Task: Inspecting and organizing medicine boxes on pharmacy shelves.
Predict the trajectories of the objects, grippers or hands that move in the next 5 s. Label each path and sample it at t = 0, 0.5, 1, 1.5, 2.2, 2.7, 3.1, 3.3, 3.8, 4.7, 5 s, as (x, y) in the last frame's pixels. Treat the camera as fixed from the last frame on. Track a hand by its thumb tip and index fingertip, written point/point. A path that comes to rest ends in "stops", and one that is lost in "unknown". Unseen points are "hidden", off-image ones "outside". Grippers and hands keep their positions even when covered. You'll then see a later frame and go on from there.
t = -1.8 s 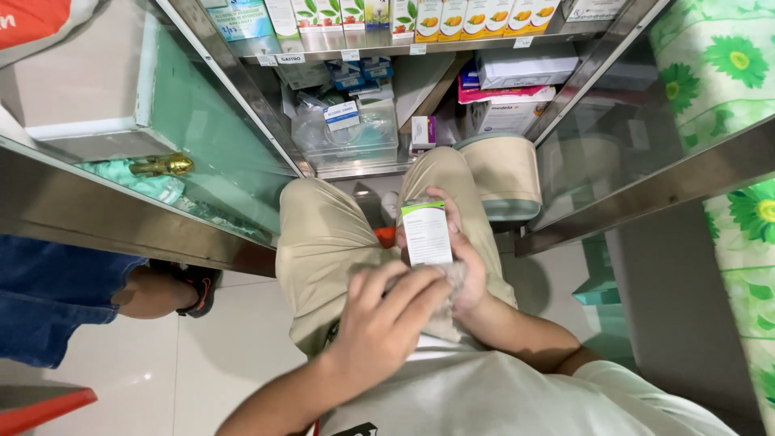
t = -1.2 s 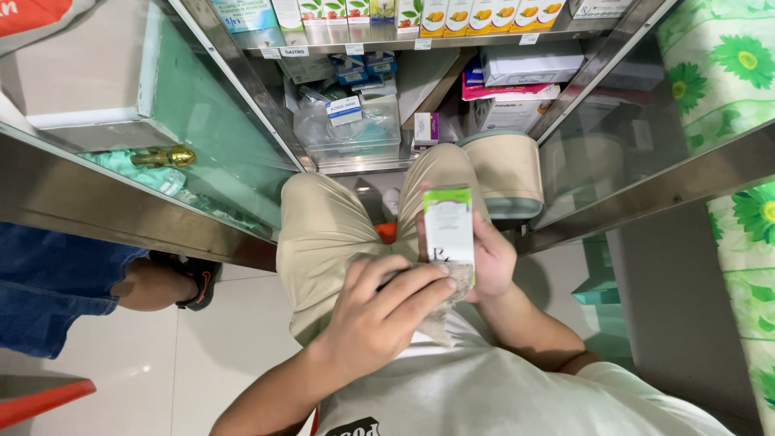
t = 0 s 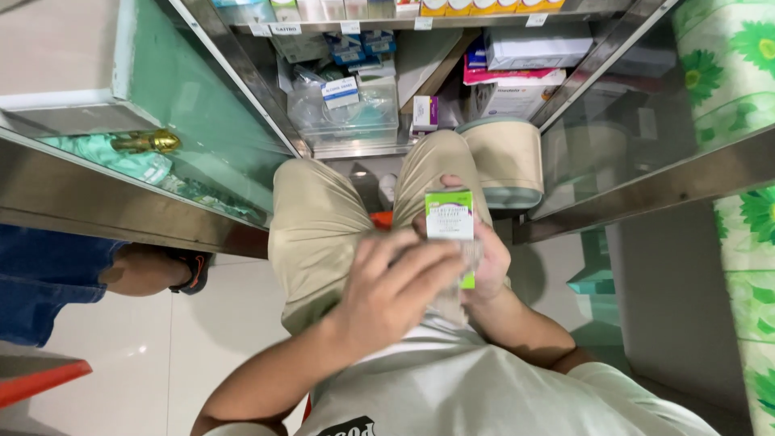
gray-beige wiping cloth: (451, 276) (448, 228) (439, 218) (408, 254) (394, 153) outside outside outside outside outside (402, 111)
green and white salbutamol box with orange picture: (451, 237) (453, 247) (443, 247) (432, 218) (458, 115) outside outside outside outside outside outside
left hand: (442, 276)/(467, 257) (438, 240)/(459, 213) (445, 250)/(448, 194) (418, 273)/(428, 240) (405, 159)/(407, 135) outside outside outside outside outside (407, 110)/(398, 82)
right hand: (481, 202)/(435, 208) (465, 224)/(441, 197) (472, 212)/(429, 227) (457, 198)/(428, 176) (465, 137)/(479, 95) outside outside outside outside outside (479, 109)/(488, 90)

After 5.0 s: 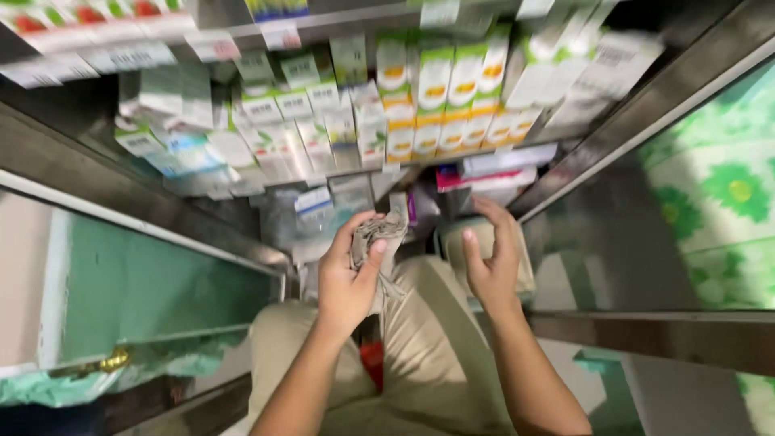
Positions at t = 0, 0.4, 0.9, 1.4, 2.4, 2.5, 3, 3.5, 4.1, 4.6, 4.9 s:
gray-beige wiping cloth: (380, 242) (359, 268) (382, 193) (401, 124) (406, 162) (403, 180) (372, 372) outside outside outside outside
green and white salbutamol box with orange picture: (434, 76) (434, 76) (434, 76) (425, 81) (415, 118) (413, 145) (402, 358) outside outside outside outside
left hand: (386, 242)/(374, 210) (365, 260)/(349, 241) (389, 186)/(379, 165) (399, 112)/(398, 94) (397, 156)/(397, 113) (395, 175)/(395, 134) (371, 365)/(372, 336) outside outside outside outside
right hand: (465, 227)/(473, 204) (442, 248)/(446, 229) (444, 189)/(450, 170) (424, 109)/(436, 66) (425, 134)/(435, 115) (423, 153)/(435, 133) (415, 314)/(407, 285) outside outside/(396, 420) outside/(395, 421) outside/(400, 417)

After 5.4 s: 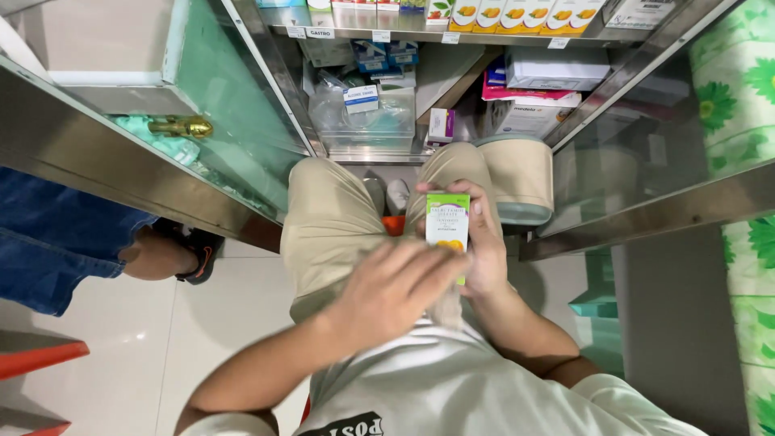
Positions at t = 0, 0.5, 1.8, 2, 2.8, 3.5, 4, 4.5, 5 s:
gray-beige wiping cloth: (444, 300) (446, 303) (437, 306) (433, 292) (428, 251) (440, 268) (445, 293) (452, 266) (450, 230)
green and white salbutamol box with orange picture: (447, 237) (445, 233) (443, 229) (440, 231) (434, 249) (440, 240) (443, 229) (447, 234) (449, 247)
left hand: (445, 277)/(469, 256) (446, 284)/(473, 262) (436, 290)/(465, 268) (430, 277)/(457, 257) (424, 248)/(448, 221) (442, 264)/(454, 241) (446, 298)/(462, 270) (453, 253)/(471, 241) (450, 213)/(474, 193)
right hand: (477, 202)/(452, 188) (470, 200)/(452, 186) (467, 196)/(448, 183) (468, 196)/(447, 181) (462, 207)/(435, 195) (466, 207)/(444, 193) (462, 204)/(448, 182) (474, 203)/(452, 186) (486, 206)/(466, 188)

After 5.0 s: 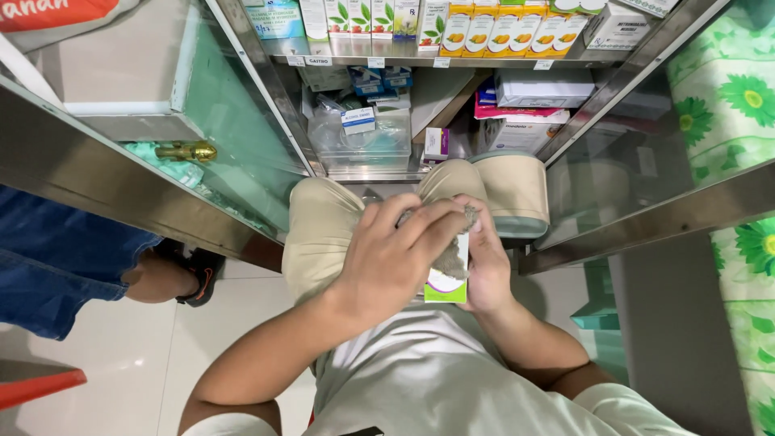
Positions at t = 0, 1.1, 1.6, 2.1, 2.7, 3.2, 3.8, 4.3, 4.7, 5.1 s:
gray-beige wiping cloth: (448, 245) (434, 321) (446, 314) (453, 302) (446, 261) (441, 235) (440, 279) (445, 296) (427, 301) (439, 269)
green and white salbutamol box with orange picture: (447, 262) (454, 244) (453, 236) (459, 241) (451, 253) (450, 252) (451, 242) (454, 233) (439, 240) (447, 244)
left hand: (447, 229)/(470, 210) (444, 311)/(453, 292) (451, 297)/(472, 280) (455, 289)/(476, 273) (444, 251)/(471, 230) (440, 231)/(459, 207) (436, 274)/(458, 251) (436, 303)/(463, 270) (429, 308)/(442, 280) (439, 260)/(459, 245)
right hand: (481, 221)/(462, 204) (459, 240)/(456, 194) (478, 204)/(430, 190) (492, 211)/(442, 188) (479, 215)/(434, 216) (475, 220)/(437, 225) (488, 203)/(438, 195) (487, 222)/(447, 193) (465, 218)/(414, 215) (473, 212)/(430, 212)

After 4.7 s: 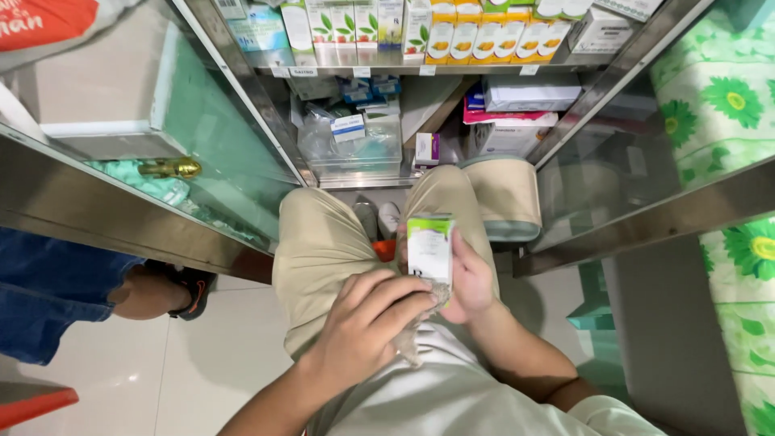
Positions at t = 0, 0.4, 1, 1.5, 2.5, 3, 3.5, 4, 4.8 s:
gray-beige wiping cloth: (419, 317) (430, 284) (438, 307) (415, 233) outside outside outside outside (414, 154)
green and white salbutamol box with orange picture: (430, 254) (438, 259) (443, 252) (445, 246) outside outside outside outside outside
left hand: (421, 324)/(432, 296) (429, 275)/(449, 259) (435, 291)/(463, 281) (416, 227)/(432, 211) outside outside outside outside (429, 156)/(416, 137)
right hand: (455, 230)/(404, 229) (463, 224)/(420, 226) (469, 221)/(430, 229) (466, 234)/(435, 228) outside outside outside outside (472, 148)/(478, 135)

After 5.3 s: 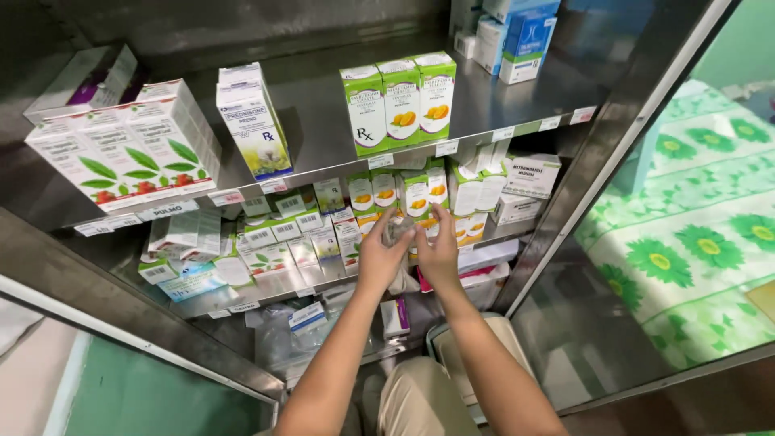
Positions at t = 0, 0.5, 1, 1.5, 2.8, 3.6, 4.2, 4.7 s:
gray-beige wiping cloth: (398, 236) (397, 225) (400, 233) (391, 382) outside outside outside outside
green and white salbutamol box with orange picture: (415, 196) (408, 196) (410, 214) (412, 350) outside outside outside outside
left hand: (414, 232)/(395, 207) (413, 219)/(394, 199) (412, 235)/(395, 213) (411, 387)/(394, 351) outside outside outside outside
right hand: (418, 228)/(433, 205) (413, 219)/(420, 195) (415, 227)/(426, 217) (430, 335)/(431, 317) outside outside outside outside

